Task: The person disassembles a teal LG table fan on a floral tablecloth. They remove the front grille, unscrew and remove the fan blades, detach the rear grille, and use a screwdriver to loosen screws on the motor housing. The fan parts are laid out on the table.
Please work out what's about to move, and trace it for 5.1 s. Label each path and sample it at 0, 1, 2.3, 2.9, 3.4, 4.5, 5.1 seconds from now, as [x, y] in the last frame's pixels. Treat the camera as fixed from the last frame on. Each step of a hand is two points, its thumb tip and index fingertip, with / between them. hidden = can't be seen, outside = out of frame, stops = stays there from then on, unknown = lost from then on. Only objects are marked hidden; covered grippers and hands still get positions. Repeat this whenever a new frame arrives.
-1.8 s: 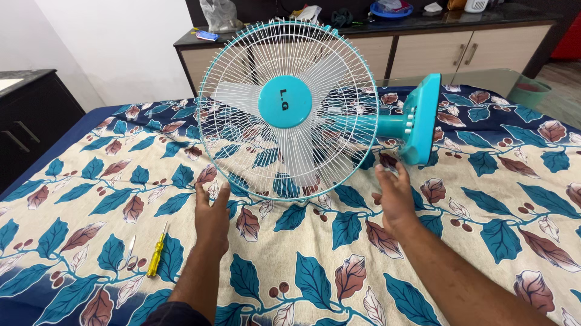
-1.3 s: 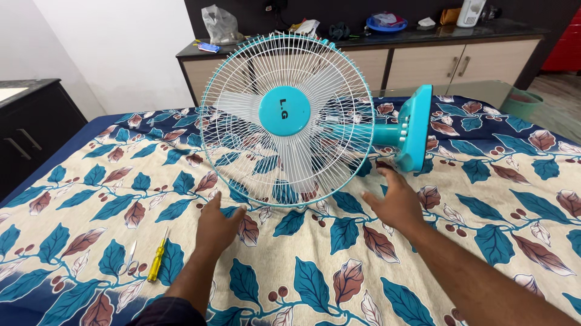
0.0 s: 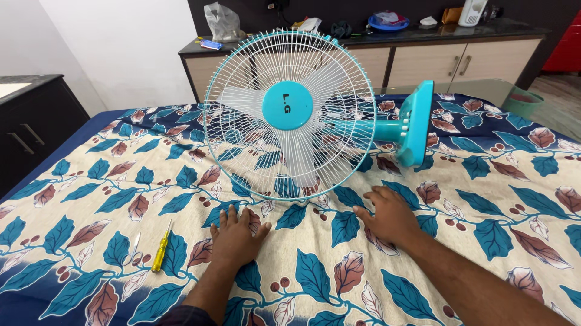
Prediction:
left hand: [269, 226]/[246, 208] [234, 176]/[237, 179] [247, 181]/[226, 181] [267, 190]/[235, 178] [268, 198]/[235, 182] [264, 199]/[237, 182] [216, 197]/[227, 189]
right hand: [356, 211]/[367, 195] [362, 157]/[355, 164] [346, 176]/[360, 168] [323, 189]/[350, 168] [288, 220]/[299, 197] [285, 217]/[293, 196] [285, 243]/[303, 194]

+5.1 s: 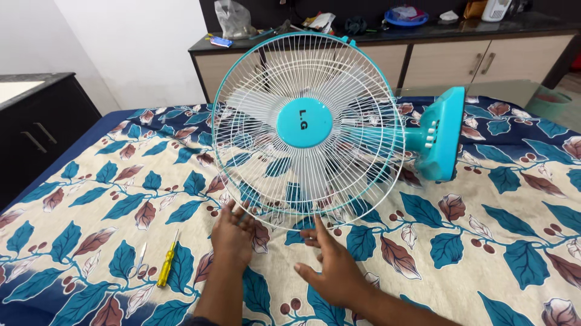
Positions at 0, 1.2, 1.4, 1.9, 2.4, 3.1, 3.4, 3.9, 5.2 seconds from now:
white front grille with teal LG badge: [304, 122] [291, 104] [247, 102] [71, 135] [49, 186] [94, 224] stops
yellow screwdriver: [168, 263] [168, 263] [168, 263] [168, 263] [168, 263] [189, 259] [212, 246] [234, 260] [197, 226]
left hand: [224, 210]/[235, 201] [183, 186]/[218, 192] [119, 192]/[157, 201] outside [53, 256]/[20, 275] [132, 270]/[120, 271] [140, 269]/[115, 263] [237, 264]/[237, 247] [194, 234]/[186, 233]
right hand: [298, 267]/[317, 212] [378, 181]/[358, 181] [355, 178]/[331, 176] [233, 212]/[216, 210] [180, 291]/[171, 253] [186, 268]/[190, 252] [208, 257]/[212, 242] [246, 268]/[252, 249] [365, 194]/[369, 185]

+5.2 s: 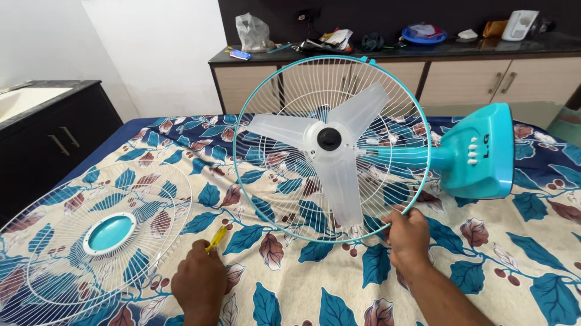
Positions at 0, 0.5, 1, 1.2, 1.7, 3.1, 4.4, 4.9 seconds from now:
black blade cap nut: [329, 139] [329, 139] [329, 139] [329, 139] [326, 146] [334, 144] [337, 145] [341, 144]
left hand: [214, 250]/[206, 248] [216, 253]/[206, 249] [301, 211]/[291, 202] [318, 194]/[306, 182] [320, 179]/[318, 167] [339, 154]/[334, 136] [346, 147]/[328, 148] [348, 152]/[328, 148]
right hand: [388, 216]/[392, 208] [398, 219]/[419, 213] [347, 180]/[355, 164] [329, 165]/[340, 143] [317, 154]/[329, 140] [349, 197]/[362, 196] [351, 197]/[361, 196] [373, 181]/[380, 174]

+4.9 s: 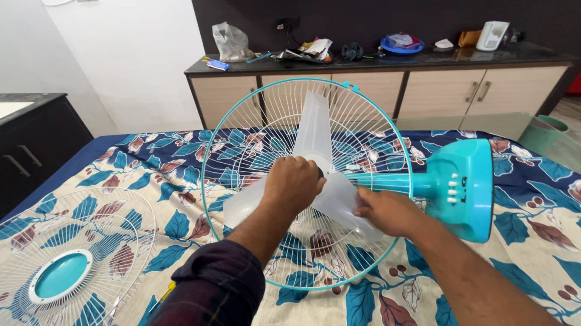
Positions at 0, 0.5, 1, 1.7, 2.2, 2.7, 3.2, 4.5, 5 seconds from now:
black blade cap nut: [317, 173] [315, 167] [309, 178] [307, 175] [307, 176] [307, 176] [307, 176] [314, 222] [330, 301]
left hand: [325, 182]/[303, 177] [311, 182]/[319, 167] [279, 244]/[248, 218] [266, 255]/[244, 231] [267, 256]/[244, 233] [265, 256]/[243, 233] [266, 257]/[243, 234] [265, 257]/[243, 233] [265, 263]/[248, 240]
right hand: [354, 212]/[361, 202] [375, 163]/[385, 146] [334, 219]/[330, 174] [325, 219]/[325, 174] [327, 208]/[333, 185] [328, 201]/[336, 185] [326, 197]/[338, 185] [309, 235]/[321, 210] [328, 319]/[334, 281]

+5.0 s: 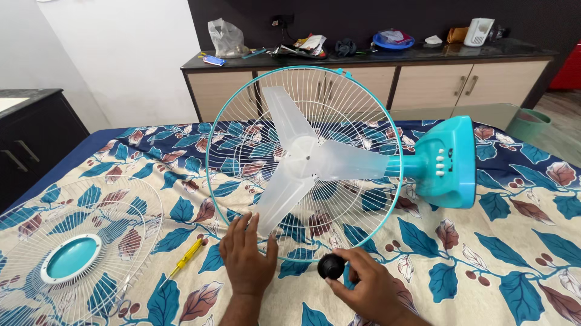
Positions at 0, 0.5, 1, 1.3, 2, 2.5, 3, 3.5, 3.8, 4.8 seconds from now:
black blade cap nut: [331, 266] [334, 273] [307, 285] [246, 276] [131, 309] [103, 309] [156, 268] [160, 275] [153, 276] [153, 276]
left hand: [271, 236]/[255, 215] [302, 274]/[298, 264] [304, 295]/[301, 280] [244, 285]/[239, 275] outside/[127, 320] [102, 309]/[95, 310] [142, 271]/[141, 272] [146, 273]/[129, 272] [216, 245]/[193, 237] [260, 239]/[248, 245]
right hand: [331, 282]/[335, 249] [334, 293]/[334, 257] [312, 310]/[302, 269] [276, 322]/[264, 274] outside/[258, 290] outside/[258, 291] outside/[259, 293] outside/[263, 298] [303, 264]/[301, 257] [309, 154]/[303, 162]

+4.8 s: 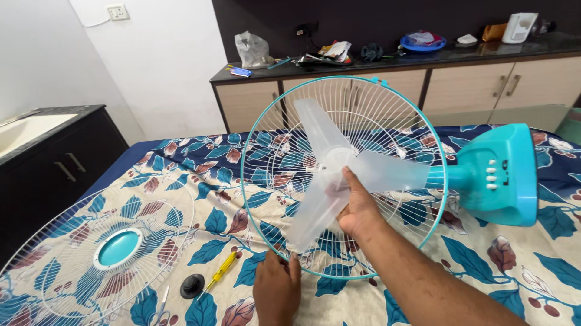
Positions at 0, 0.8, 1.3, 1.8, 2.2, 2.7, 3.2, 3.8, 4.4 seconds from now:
translucent three-blade propeller: [341, 168] [337, 194] [406, 301] outside outside outside outside stops
left hand: [295, 256]/[283, 262] [294, 257]/[282, 263] [271, 260]/[251, 248] [283, 285]/[275, 274] [294, 286]/[281, 280] [299, 292]/[288, 288] [305, 294]/[294, 289] [295, 290]/[287, 286] [220, 291]/[211, 280]
right hand: [346, 169]/[338, 176] [348, 202]/[345, 204] [405, 286]/[391, 267] outside/[500, 296] outside outside [449, 287]/[451, 272] [392, 262]/[432, 236] [389, 275]/[402, 289]

